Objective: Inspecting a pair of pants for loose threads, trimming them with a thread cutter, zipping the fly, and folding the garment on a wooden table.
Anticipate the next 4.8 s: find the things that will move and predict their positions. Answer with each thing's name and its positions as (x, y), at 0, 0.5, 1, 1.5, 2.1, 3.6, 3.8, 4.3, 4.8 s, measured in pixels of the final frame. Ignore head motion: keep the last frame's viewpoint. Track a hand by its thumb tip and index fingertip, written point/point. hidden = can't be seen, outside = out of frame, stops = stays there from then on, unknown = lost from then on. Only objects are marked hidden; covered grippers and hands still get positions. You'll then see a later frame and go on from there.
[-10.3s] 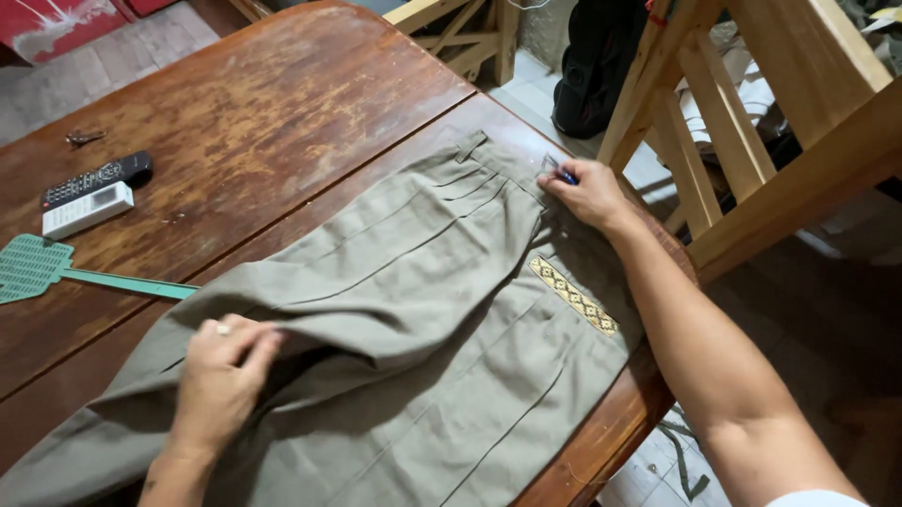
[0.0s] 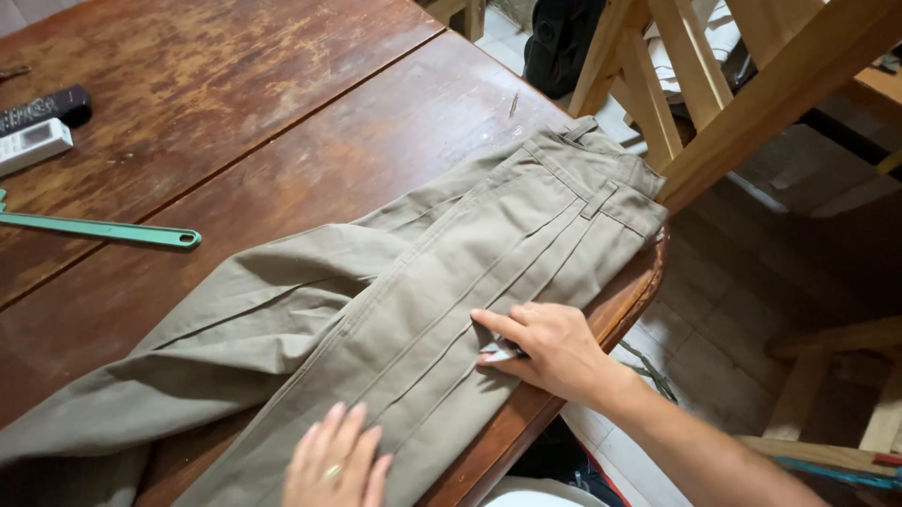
blue thread cutter: (503, 351) (546, 315) (545, 317) (548, 323) stops
left hand: (385, 456)/(372, 432) (412, 453)/(382, 419) (412, 451)/(374, 402) (415, 457)/(371, 414) (405, 455)/(395, 438) (406, 456)/(400, 436) (406, 456)/(399, 437) (405, 453)/(398, 437) (386, 440)/(351, 421)
right hand: (479, 363)/(478, 317) (522, 313)/(531, 263) (519, 312)/(522, 271) (523, 309)/(517, 296) stops

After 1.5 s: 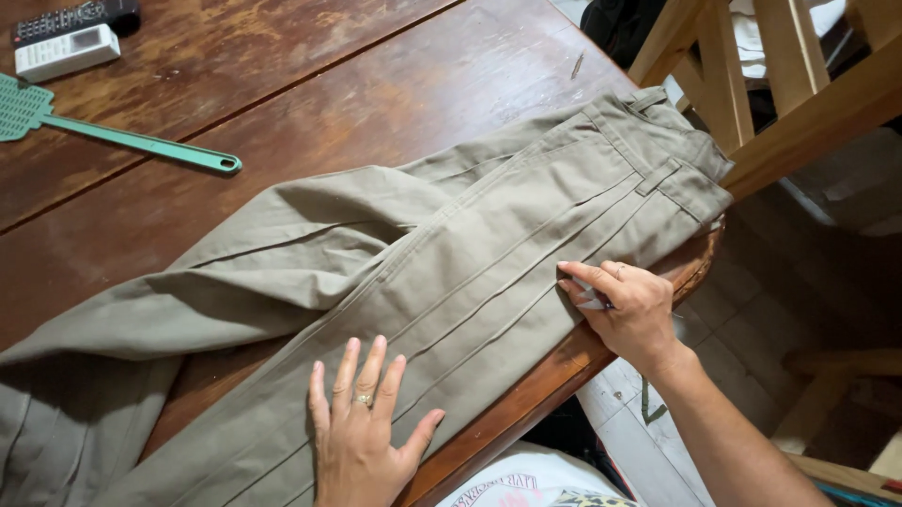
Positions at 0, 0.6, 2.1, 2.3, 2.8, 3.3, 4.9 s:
khaki pants: (409, 282) (409, 282) (409, 282) (409, 282) (409, 282) (409, 282) (431, 231)
left hand: (440, 410)/(402, 362) (433, 406)/(424, 388) (431, 408)/(427, 387) (431, 407)/(427, 388) (430, 405)/(425, 388) (412, 390)/(380, 366) unknown
right hand: (567, 280)/(564, 265) (568, 279)/(564, 269) (565, 281)/(568, 269) (566, 280)/(568, 269) (567, 281)/(569, 269) (568, 280)/(569, 269) outside

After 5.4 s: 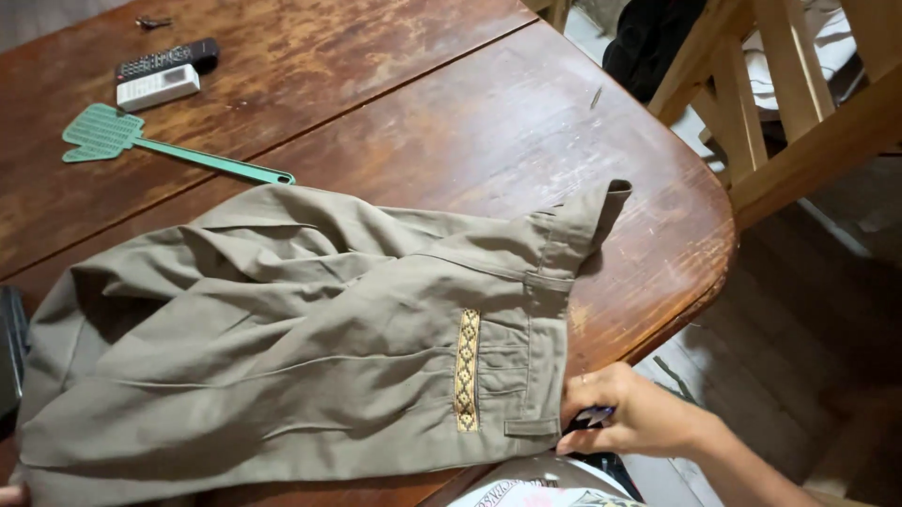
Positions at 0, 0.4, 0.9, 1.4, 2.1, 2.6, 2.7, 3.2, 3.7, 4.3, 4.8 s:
khaki pants: (310, 345) (310, 344) (311, 347) (317, 338) (324, 332) (331, 329) (338, 325) stops
blue thread cutter: (592, 417) (621, 292) (578, 221) (578, 224) (579, 224) (621, 207) (638, 199) (650, 178) (654, 175) (589, 291) (584, 293)
right hand: (559, 449)/(566, 434) (579, 297)/(572, 282) (551, 232)/(548, 206) (550, 230)/(547, 206) (552, 229)/(549, 208) (594, 197)/(592, 192) (616, 187)/(623, 177) (653, 193)/(656, 166) (649, 187)/(653, 166) (573, 293)/(575, 286) (570, 295)/(571, 291)

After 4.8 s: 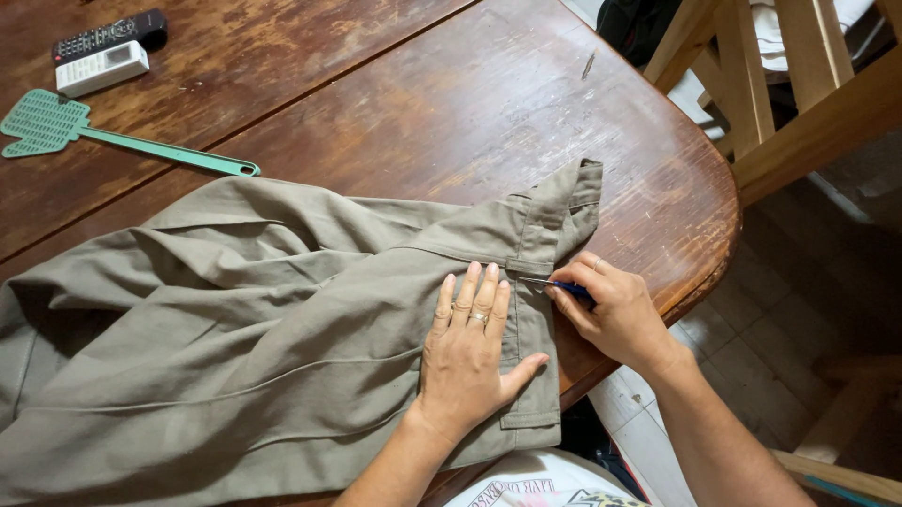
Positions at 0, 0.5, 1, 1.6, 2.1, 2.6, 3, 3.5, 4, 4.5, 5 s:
blue thread cutter: (567, 287) (567, 289) (566, 288) (563, 289) (563, 291) (563, 287) (563, 286) (559, 290) (550, 287) (545, 285) (541, 282)
left hand: (545, 356)/(506, 283) (546, 358)/(506, 281) (545, 357)/(505, 282) (546, 356)/(505, 281) (547, 358)/(505, 282) (544, 335)/(504, 285) (527, 288)/(510, 287) (520, 288)/(509, 292) stops

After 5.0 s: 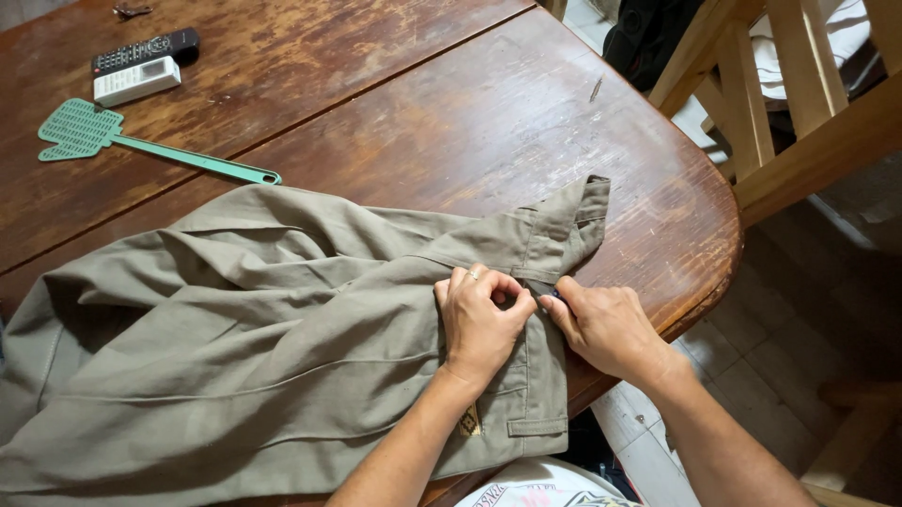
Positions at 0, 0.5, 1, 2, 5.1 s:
blue thread cutter: (550, 292) (552, 308) (555, 310) (544, 309) (647, 193)
right hand: (548, 303)/(570, 307) (554, 322)/(573, 324) (554, 322)/(577, 327) (545, 320)/(571, 329) (642, 204)/(651, 184)

